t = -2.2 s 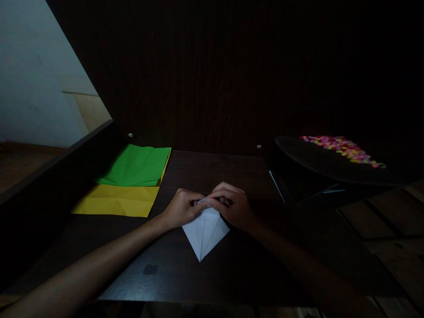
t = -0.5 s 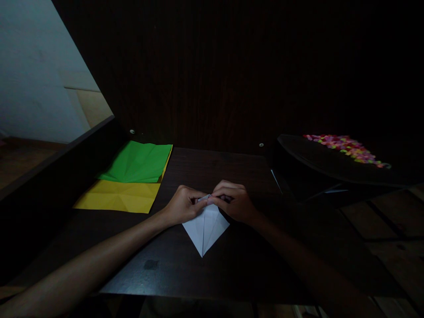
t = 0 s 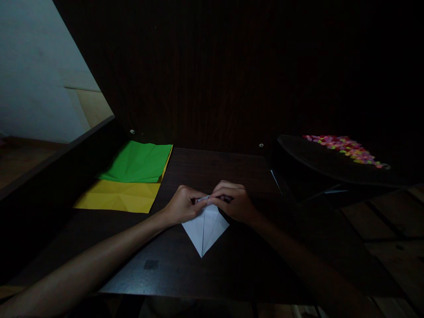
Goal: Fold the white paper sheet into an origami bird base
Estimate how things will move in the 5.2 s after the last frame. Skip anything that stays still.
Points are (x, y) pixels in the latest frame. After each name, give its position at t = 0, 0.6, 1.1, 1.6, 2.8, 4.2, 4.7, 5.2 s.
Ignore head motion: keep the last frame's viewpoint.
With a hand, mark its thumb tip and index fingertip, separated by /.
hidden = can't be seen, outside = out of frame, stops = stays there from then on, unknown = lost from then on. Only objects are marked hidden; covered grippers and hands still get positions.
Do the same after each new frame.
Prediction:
folded white paper: (205, 223) (204, 224) (204, 224) (205, 225) (197, 227) (195, 230) stops
left hand: (214, 202)/(206, 211) (214, 202)/(205, 211) (212, 202)/(212, 206) (212, 201)/(202, 212) (214, 207)/(205, 211) stops
right hand: (208, 199)/(210, 202) (208, 200)/(210, 202) (207, 203)/(207, 201) (209, 199)/(206, 200) (208, 196)/(213, 199) (214, 192)/(213, 195) (212, 194)/(214, 199) (210, 202)/(214, 203)

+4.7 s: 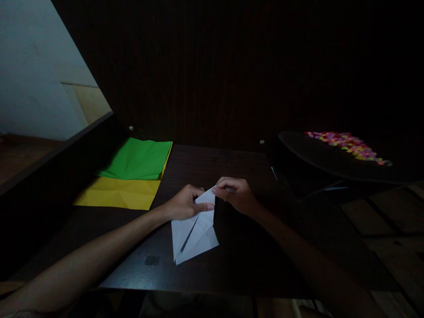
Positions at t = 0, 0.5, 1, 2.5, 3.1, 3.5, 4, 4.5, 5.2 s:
left hand: (215, 207)/(203, 212) (215, 206)/(206, 212) (216, 208)/(207, 213) (218, 213)/(205, 216) (216, 213)/(205, 216) (216, 213)/(207, 216) (216, 211)/(204, 215) (217, 211)/(206, 214) (217, 213)/(211, 216)
right hand: (213, 191)/(214, 196) (210, 199)/(214, 200) (210, 200)/(215, 202) (210, 196)/(218, 202) (212, 195)/(221, 202) (212, 195)/(222, 204) (223, 185)/(222, 200) (208, 200)/(218, 202) (212, 193)/(222, 205)

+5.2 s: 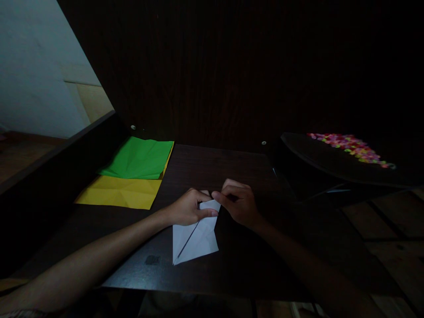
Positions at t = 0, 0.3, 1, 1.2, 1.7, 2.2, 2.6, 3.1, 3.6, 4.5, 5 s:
folded white paper: (197, 231) (197, 230) (196, 230) (196, 231) (195, 233) (196, 231) (196, 230) (196, 229) (199, 227) (200, 220) (200, 217)
left hand: (219, 214)/(212, 216) (218, 213)/(210, 216) (218, 211)/(215, 212) (218, 213)/(212, 215) (219, 217)/(207, 219) (218, 213)/(211, 215) (218, 211)/(211, 214) (218, 209)/(208, 214) (219, 207)/(208, 212) (216, 200)/(207, 205) (214, 196)/(207, 201)
right hand: (214, 193)/(224, 206) (215, 189)/(225, 204) (212, 194)/(222, 207) (212, 194)/(223, 206) (214, 193)/(227, 206) (211, 196)/(224, 209) (209, 200)/(221, 210) (209, 202)/(222, 210) (210, 198)/(224, 208) stops

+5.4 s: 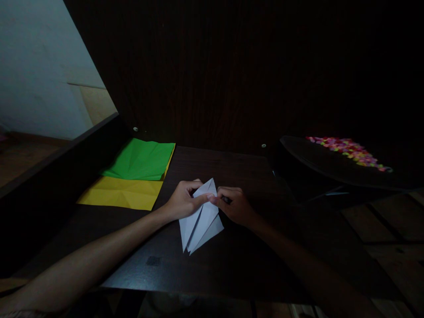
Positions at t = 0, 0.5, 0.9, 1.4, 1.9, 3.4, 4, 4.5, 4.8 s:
folded white paper: (201, 216) (202, 213) (201, 214) (207, 208) (208, 210) (207, 208) (208, 198) (210, 192) (210, 192)
left hand: (214, 196)/(208, 200) (212, 193)/(208, 197) (212, 190)/(204, 197) (203, 199)/(200, 196) (204, 199)/(198, 202) (207, 232)/(211, 200) (202, 219)/(209, 205) (194, 199)/(198, 201) (192, 197)/(198, 198)
right hand: (210, 198)/(220, 208) (210, 198)/(221, 206) (210, 199)/(220, 205) (213, 200)/(220, 202) (213, 199)/(220, 203) (208, 221)/(212, 204) (216, 198)/(220, 200) (221, 196)/(213, 185) (217, 199)/(211, 186)

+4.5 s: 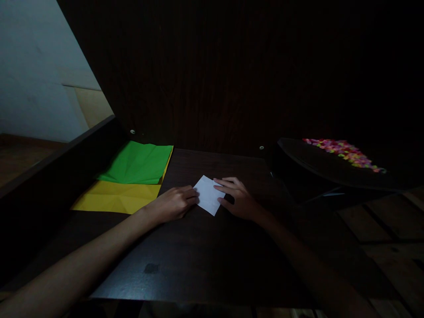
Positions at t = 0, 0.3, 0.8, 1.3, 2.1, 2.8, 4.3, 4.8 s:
left hand: (192, 202)/(197, 204) (191, 200)/(197, 201) (192, 212)/(196, 205) (198, 201)/(198, 198) (198, 198)/(205, 186) (197, 194)/(201, 189) (198, 201)/(207, 195) (202, 201)/(209, 197)
right hand: (220, 198)/(212, 187) (216, 201)/(209, 189) (215, 203)/(208, 185) (213, 205)/(209, 183) (228, 184)/(231, 166) (223, 193)/(217, 179) (215, 203)/(208, 200) (213, 204)/(205, 203)

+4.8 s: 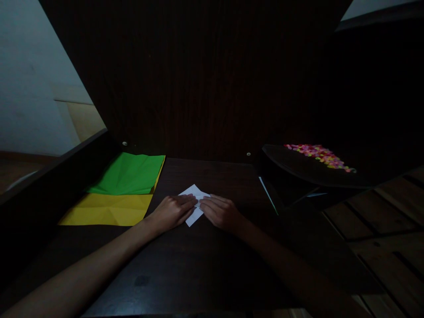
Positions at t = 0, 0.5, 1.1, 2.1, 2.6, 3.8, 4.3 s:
folded white paper: (194, 204) (191, 189) (198, 207) (197, 224) (195, 223) (197, 204) (196, 210)
left hand: (193, 209)/(200, 204) (186, 191)/(186, 186) (193, 199)/(196, 192) (198, 206)/(198, 211) (197, 204)/(196, 210) (189, 192)/(189, 189) (191, 195)/(192, 192)
right hand: (204, 211)/(196, 210) (220, 192)/(223, 175) (206, 204)/(209, 188) (201, 212)/(204, 212) (202, 214)/(202, 210) (215, 206)/(210, 185) (213, 207)/(212, 192)

